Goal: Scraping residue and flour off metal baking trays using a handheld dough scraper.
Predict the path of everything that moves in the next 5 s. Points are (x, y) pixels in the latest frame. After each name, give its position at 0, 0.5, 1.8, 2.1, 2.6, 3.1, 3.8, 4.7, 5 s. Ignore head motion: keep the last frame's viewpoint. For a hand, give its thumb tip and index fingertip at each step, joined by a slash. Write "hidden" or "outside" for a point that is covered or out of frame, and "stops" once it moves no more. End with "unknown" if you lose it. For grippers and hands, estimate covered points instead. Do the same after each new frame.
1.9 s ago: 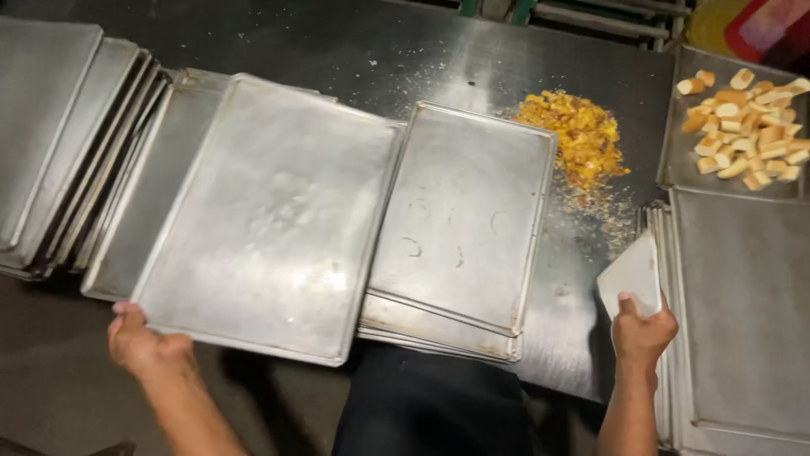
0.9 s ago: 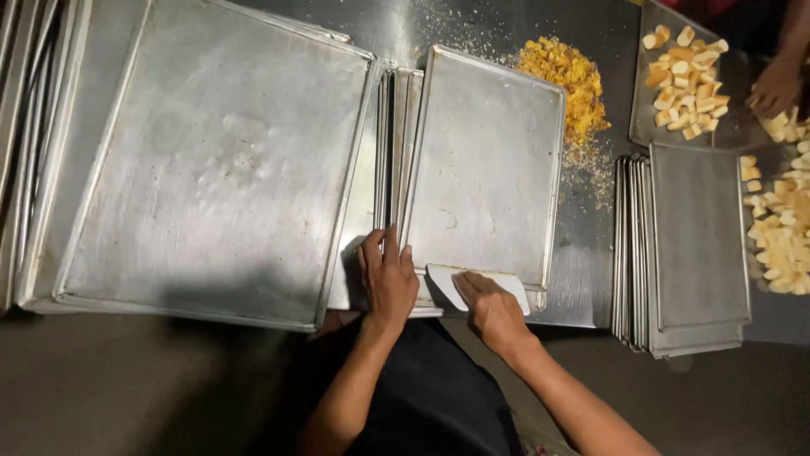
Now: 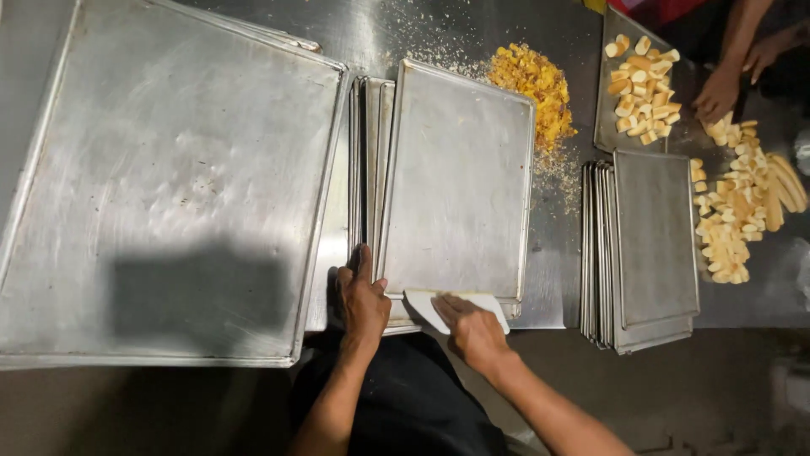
white plastic dough scraper: (453, 309) (435, 129) (479, 172) (511, 107) (591, 206) (569, 261) (546, 302) (273, 227) (399, 220)
metal baking tray: (458, 185) (456, 192) (461, 202) (455, 205) (448, 205) (463, 217) (452, 241) (194, 203) (140, 197)
left hand: (379, 289)/(364, 249) (375, 287)/(362, 246) (387, 290)/(367, 246) (386, 295)/(365, 251) (389, 307)/(373, 269) (422, 277)/(382, 284) (394, 271)/(353, 276) (73, 240)/outside (193, 299)/(166, 283)
right hand: (462, 323)/(435, 292) (448, 145)/(454, 144) (493, 191)/(479, 168) (506, 121)/(500, 107) (587, 220)/(587, 226) (597, 265)/(587, 248) (562, 309)/(561, 282) (287, 228)/(290, 208) (402, 242)/(410, 212)

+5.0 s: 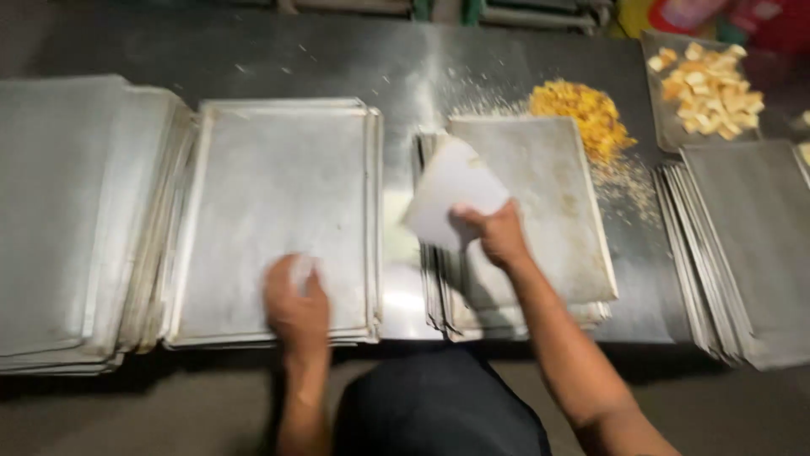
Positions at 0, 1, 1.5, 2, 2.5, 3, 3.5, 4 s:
white plastic dough scraper: (453, 194) (486, 167) (495, 189) (545, 284) (533, 142) (653, 157) (659, 206) (566, 255)
metal baking tray: (532, 212) (514, 193) (515, 193) (508, 187) (515, 208) (512, 209) (499, 216) (467, 236)
left hand: (313, 268)/(295, 256) (461, 283)/(433, 240) (461, 285)/(435, 237) (452, 283)/(427, 233) (453, 296)/(427, 246) (455, 292)/(444, 255) (469, 267)/(439, 268) (395, 236)/(388, 264)
right hand: (458, 209)/(461, 188) (500, 173)/(501, 167) (499, 201)/(492, 182) (533, 291)/(527, 283) (543, 154)/(526, 142) (646, 163)/(649, 172) (667, 210)/(660, 197) (580, 264)/(585, 238)

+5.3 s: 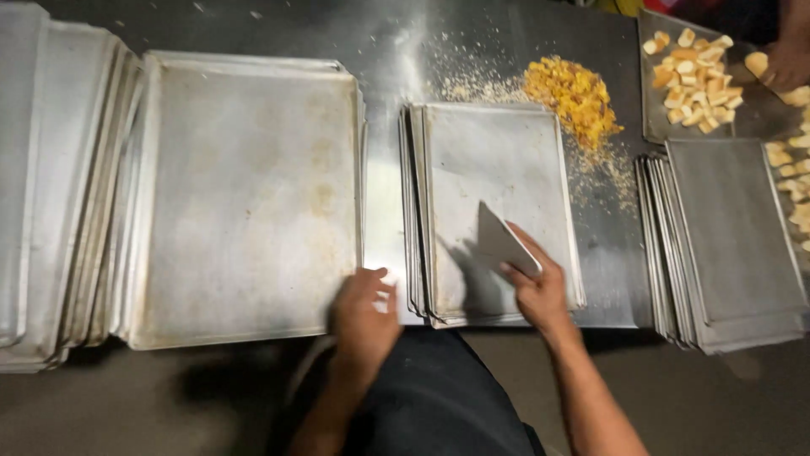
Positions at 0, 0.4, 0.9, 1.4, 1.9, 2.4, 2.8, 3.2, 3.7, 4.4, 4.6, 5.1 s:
white plastic dough scraper: (505, 241) (478, 263) (460, 221) (510, 158) (524, 285) (507, 116) (465, 246) (489, 109) (633, 177) (570, 239) (585, 252) (369, 256)
metal baking tray: (499, 210) (488, 197) (481, 199) (491, 198) (486, 196) (482, 193) (488, 198) (479, 209) (481, 215) (492, 220) (491, 223) (245, 203)
left hand: (394, 288)/(390, 283) (436, 300)/(422, 286) (428, 294)/(413, 291) (430, 299)/(416, 296) (427, 296)/(416, 295) (427, 289)/(414, 291) (438, 294)/(423, 302) (426, 308)/(412, 312) (420, 306)/(408, 280) (446, 267)/(410, 282) (432, 249)/(401, 264) (116, 261)/(103, 290)
right hand: (504, 265)/(506, 229) (470, 278)/(462, 251) (479, 231)/(462, 213) (528, 170)/(510, 149) (532, 297)/(511, 271) (523, 132)/(522, 133) (481, 269)/(466, 237) (500, 122)/(486, 109) (631, 181)/(627, 189) (585, 244)/(578, 230) (594, 262)/(589, 243) (386, 270)/(387, 230)

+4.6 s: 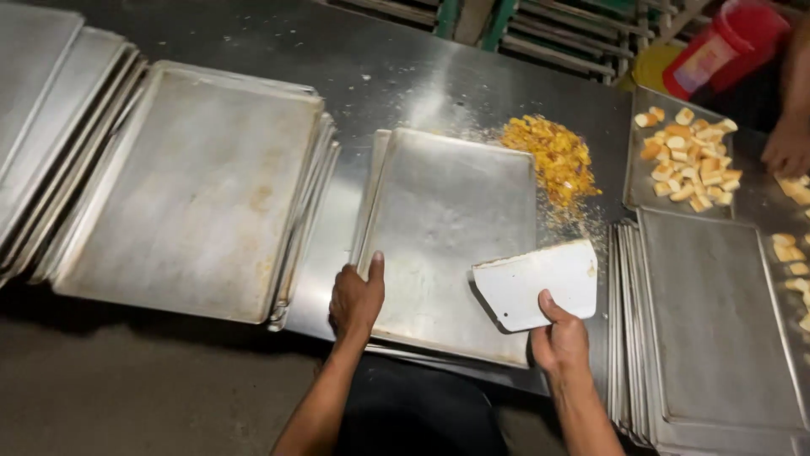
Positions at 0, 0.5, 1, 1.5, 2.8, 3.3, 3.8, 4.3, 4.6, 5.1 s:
white plastic dough scraper: (537, 285) (298, 245) (404, 332) (405, 129) (412, 200) (588, 185) (615, 283) (435, 335) (445, 347) (463, 164)
metal baking tray: (449, 244) (222, 191) (177, 187) (177, 187) (177, 187) (177, 187) (177, 187) hidden hidden hidden
metal baking tray: hidden (395, 236) (404, 212) (397, 210) (427, 245) (420, 242) (296, 218) (168, 194) stops
metal baking tray: hidden hidden hidden hidden hidden hidden (445, 251) (445, 251) (439, 228) (432, 227)
left hand: (380, 257)/(355, 270) (94, 216)/(82, 241) (356, 322)/(345, 285) (349, 316)/(342, 283) (337, 342)/(336, 304) (344, 319)/(344, 316) (117, 300)/(136, 293) (24, 278)/(20, 294) (357, 313)/(341, 282) (338, 315)/(336, 281)
right hand: (542, 296)/(544, 278) (306, 258)/(323, 225) (409, 354)/(387, 322) (417, 145)/(418, 141) (407, 199)/(406, 203) (583, 198)/(585, 195) (606, 294)/(613, 297) (455, 361)/(426, 328) (464, 372)/(442, 333) (476, 177)/(467, 165)

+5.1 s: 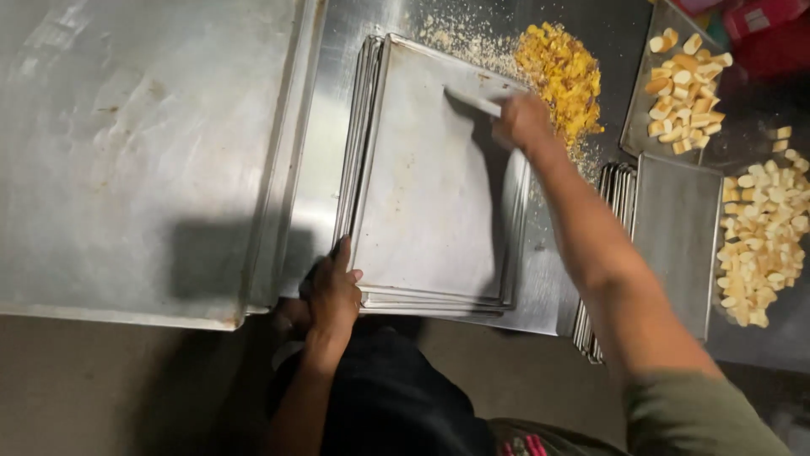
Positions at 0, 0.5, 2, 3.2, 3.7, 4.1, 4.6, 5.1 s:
white plastic dough scraper: (483, 103) (410, 190) (456, 110) (493, 266) (416, 289) (410, 80) (459, 225) (457, 248)
metal baking tray: (437, 171) (442, 171) (419, 200) (99, 106) (74, 124) stops
metal baking tray: hidden hidden hidden (444, 189) (444, 189) (430, 175) stops
left hand: (347, 278)/(344, 241) (353, 286)/(348, 244) (334, 300)/(335, 257) outside (333, 302)/(323, 283) (351, 283)/(334, 272) (354, 285)/(335, 263) (348, 269)/(332, 250)
right hand: (497, 120)/(488, 103) (428, 208)/(414, 184) (478, 116)/(470, 116) (515, 298)/(506, 260) (422, 303)/(399, 271) (430, 117)/(434, 112) (478, 254)/(458, 216) (442, 267)/(445, 237)

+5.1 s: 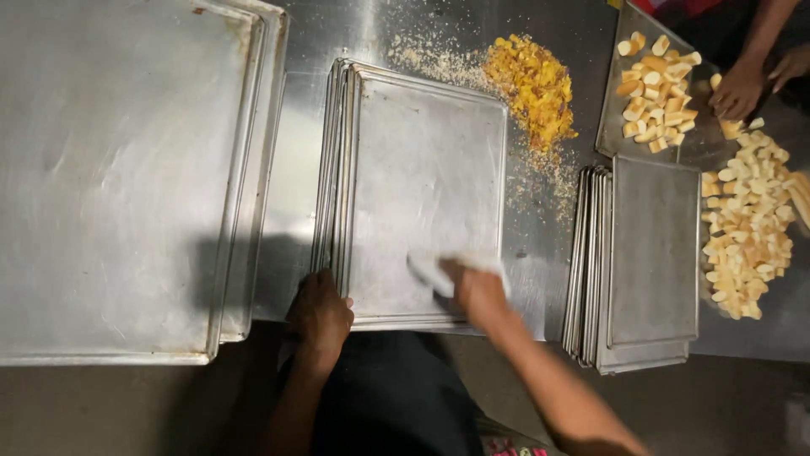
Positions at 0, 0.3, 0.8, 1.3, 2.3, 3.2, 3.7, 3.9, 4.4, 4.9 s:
white plastic dough scraper: (453, 272) (453, 176) (412, 250) (465, 109) (645, 225) (303, 285) (406, 342) (391, 285) (394, 234) (433, 132)
metal baking tray: (427, 200) (429, 203) (438, 217) (430, 221) (425, 220) (150, 221) (65, 176) stops
left hand: (347, 299)/(330, 282) (342, 299)/(327, 277) (352, 300)/(336, 276) (351, 304)/(330, 282) (372, 299)/(343, 299) outside (336, 326)/(319, 292) (334, 320)/(320, 283) (335, 326)/(317, 272) (335, 318)/(320, 258)
right hand: (440, 292)/(441, 262) (459, 195)/(456, 167) (408, 260)/(402, 237) (472, 126)/(460, 117) (636, 234)/(630, 219) (334, 295)/(318, 262) (423, 367)/(399, 332) (386, 305)/(383, 271) (414, 251)/(400, 225) (459, 153)/(453, 140)

